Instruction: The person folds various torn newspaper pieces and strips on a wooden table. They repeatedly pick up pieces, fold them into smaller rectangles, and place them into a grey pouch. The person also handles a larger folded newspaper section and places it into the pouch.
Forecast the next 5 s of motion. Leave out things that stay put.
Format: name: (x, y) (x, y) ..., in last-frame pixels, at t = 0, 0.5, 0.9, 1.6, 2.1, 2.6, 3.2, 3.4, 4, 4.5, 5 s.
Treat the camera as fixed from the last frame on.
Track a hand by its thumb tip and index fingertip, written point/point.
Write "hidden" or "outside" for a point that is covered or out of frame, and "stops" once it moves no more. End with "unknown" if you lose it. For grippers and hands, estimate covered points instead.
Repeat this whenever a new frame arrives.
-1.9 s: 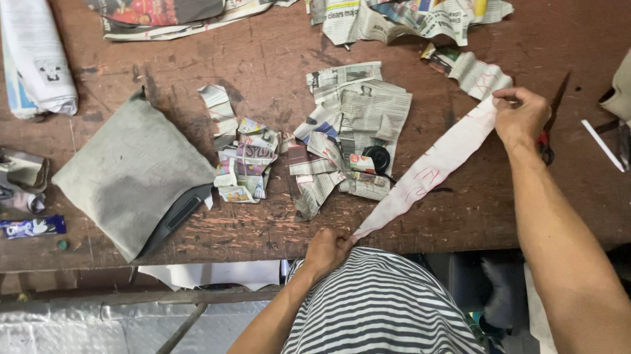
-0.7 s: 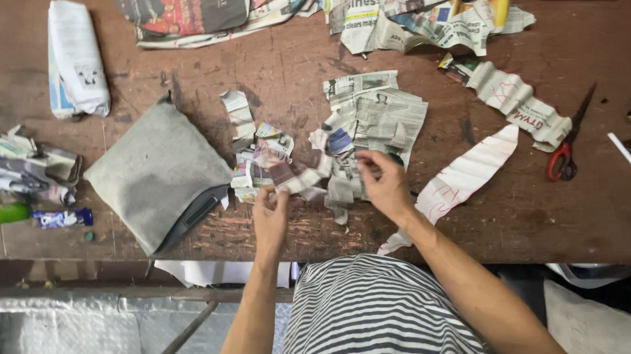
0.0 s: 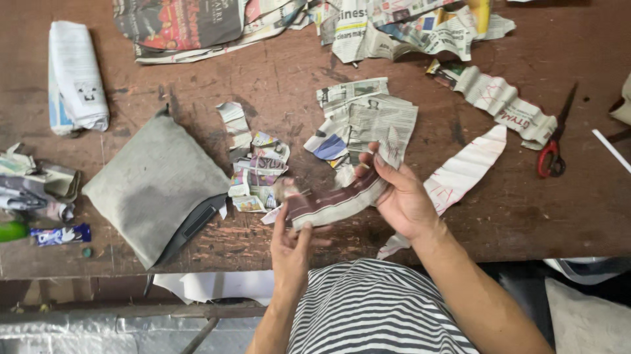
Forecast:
white paper strip with red writing: (456, 180) (456, 180) (456, 180) (456, 180) (456, 180) (456, 180) (499, 161) (497, 159) (478, 183) (473, 180) (316, 185)
long newspaper strip with maroon band: (343, 201) (392, 177) (434, 188) (545, 225) (551, 183) (522, 178) (515, 176) (512, 175) (502, 173) (500, 172) (489, 175)
left hand: (309, 223)/(288, 200) (281, 218)/(271, 202) (386, 225)/(372, 185) (451, 272)/(448, 261) (458, 251)/(453, 246) (450, 249)/(453, 248) (415, 255)/(415, 254) (402, 245)/(398, 235) (402, 236)/(401, 229) (413, 238)/(411, 226) (307, 211)/(302, 201)
right hand: (381, 159)/(370, 146) (443, 160)/(435, 151) (438, 181)/(430, 164) (589, 162)/(579, 168) (593, 92)/(606, 74) (532, 105)/(550, 84) (535, 119)/(556, 96) (525, 134)/(553, 114) (503, 165)/(520, 151) (493, 174)/(508, 161) (474, 188)/(500, 170)

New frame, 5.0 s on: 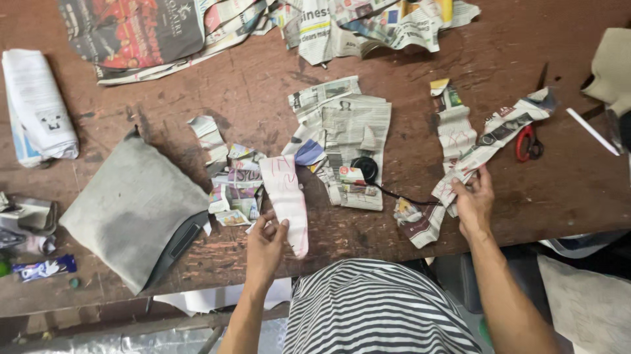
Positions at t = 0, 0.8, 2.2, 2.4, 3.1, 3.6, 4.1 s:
white paper strip with red writing: (286, 200) (271, 207) stops
long newspaper strip with maroon band: (468, 167) (495, 172) (484, 171) (488, 164) (480, 154) stops
CityMall newspaper strip: (456, 133) (456, 133) (456, 133) (450, 178) (428, 165) stops
left hand: (287, 222)/(282, 212) (511, 156)/(515, 155) (440, 78)/(437, 43) (441, 139)/(456, 121) (428, 132)/(437, 104) (442, 121)/(457, 89) (437, 102)/(432, 79)
right hand: (453, 182)/(477, 162) (473, 219)/(499, 177) (509, 224)/(517, 214) (488, 208)/(503, 195) (444, 215)/(464, 191) (442, 220)/(463, 197) (434, 226)/(452, 203)

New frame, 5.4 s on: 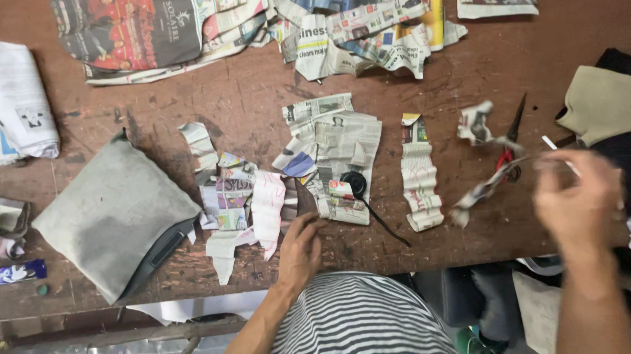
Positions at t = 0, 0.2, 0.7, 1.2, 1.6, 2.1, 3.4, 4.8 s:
long newspaper strip with maroon band: (493, 179) (504, 161) (416, 219) (422, 209) (454, 86) (349, 135) stops
CityMall newspaper strip: (419, 175) (419, 175) (419, 175) (419, 178) (462, 58) (337, 167) stops
round black tape measure: (353, 184) (353, 184) (354, 178) (352, 180) (272, 204) (321, 222) (344, 191) (344, 191)
left hand: (315, 236)/(323, 222) (318, 235)/(323, 219) (363, 196)/(354, 167) (364, 193)/(346, 160) (280, 211)/(260, 192) (336, 232)/(314, 200) (243, 247)/(223, 239) (175, 258)/(161, 234)
right hand: (545, 169)/(550, 167) (523, 183)/(517, 176) (420, 191)/(413, 183) (434, 172)/(429, 153) (513, 87)/(513, 70) (343, 225)/(336, 209) (294, 263)/(289, 249) (304, 183)/(304, 167)

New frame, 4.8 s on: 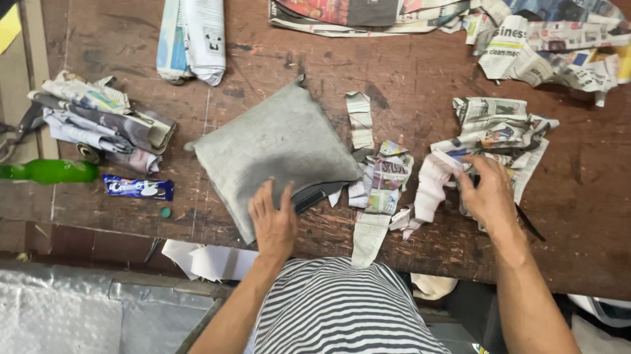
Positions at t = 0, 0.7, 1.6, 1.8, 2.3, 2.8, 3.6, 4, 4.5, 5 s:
white paper strip with red writing: (432, 187) (420, 180) stops
grey pouch: (271, 157) (259, 170) (224, 202) (220, 212) (220, 232) (228, 237) (232, 241) (211, 250) (208, 262) (260, 216)
brown folded newspaper bundle: hidden (254, 191) hidden hidden hidden hidden hidden hidden (216, 261) (456, 195)
left hand: (284, 210)/(287, 182) (207, 182)/(208, 174) (192, 207)/(194, 199) (192, 215)/(194, 202) (212, 230)/(212, 215) (211, 229)/(212, 215) (210, 231)/(208, 216) (211, 238)/(210, 223) (219, 228)/(196, 205) (258, 217)/(259, 184)
right hand: (459, 174)/(465, 159) (305, 204)/(294, 187) (262, 173)/(259, 166) (264, 190)/(256, 175) (303, 200)/(289, 183) (283, 210)/(255, 193) (278, 217)/(257, 207) (275, 219)/(260, 208) (306, 214)/(302, 183) (507, 147)/(482, 133)

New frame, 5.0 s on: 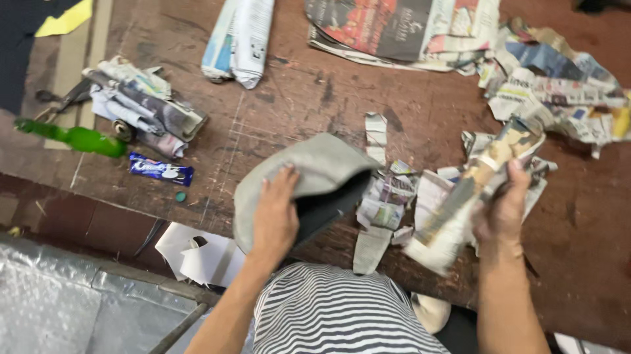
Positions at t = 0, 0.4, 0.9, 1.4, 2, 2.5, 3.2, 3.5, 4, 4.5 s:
grey pouch: (304, 189) (268, 170) (283, 181) (287, 172) (293, 188) (297, 194) (258, 196) (280, 197) (299, 195) (294, 189)
brown folded newspaper bundle: (473, 192) (462, 262) (431, 259) (583, 269) (559, 264) stops
blue folded newspaper bundle: hidden hidden hidden hidden (276, 204) (286, 209) (421, 123) (396, 105) (399, 118) (399, 118)
white folded newspaper with portrait photo: hidden hidden hidden hidden hidden hidden (259, 198) (259, 198) (274, 210) (285, 220)
left hand: (287, 203)/(295, 171) (239, 144)/(241, 132) (295, 189)/(296, 166) (288, 182)/(292, 157) (257, 197)/(252, 170) (250, 205)/(246, 178) (217, 184)/(210, 163) (235, 193)/(227, 168) (255, 205)/(252, 178) (251, 206)/(246, 179)
right hand: (513, 164)/(492, 153) (466, 241)/(469, 228) (414, 240)/(431, 213) (587, 242)/(620, 235) (288, 228)/(287, 216) (282, 219)/(293, 204) (461, 158)/(456, 140) (421, 123)/(427, 110) (267, 210)/(282, 199) (286, 209)/(289, 196)

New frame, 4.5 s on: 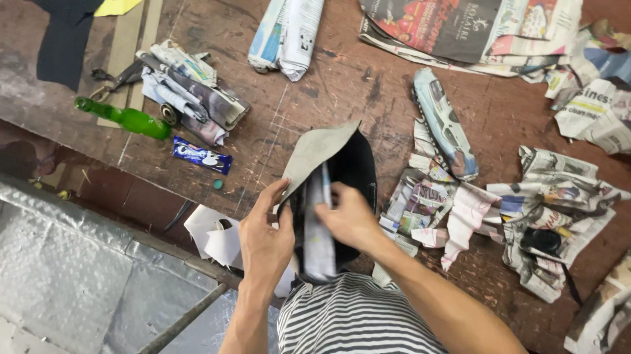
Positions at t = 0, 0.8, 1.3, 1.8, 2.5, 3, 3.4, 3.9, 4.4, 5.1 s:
grey pouch: (327, 187) (306, 178) (300, 175) stops
white folded newspaper with portrait photo: (318, 221) (476, 203) (391, 205) (381, 208) (389, 203) (366, 194) (361, 195) (398, 204) (419, 197) (419, 200)
left hand: (286, 206)/(283, 179) (362, 200)/(358, 181) (375, 204)/(369, 198) (349, 194)/(345, 187) (354, 187)/(346, 175) (333, 177)/(328, 169) (329, 179)/(329, 171) (363, 184)/(347, 164) (364, 187)/(358, 184) (342, 188)/(336, 178)
right hand: (319, 208)/(322, 194) (463, 207)/(451, 198) (387, 224)/(401, 192) (404, 212)/(392, 203) (402, 204)/(407, 177) (427, 197)/(416, 186) (428, 198)/(420, 187) (404, 205)/(399, 197) (437, 207)/(437, 195) (453, 215)/(453, 200)

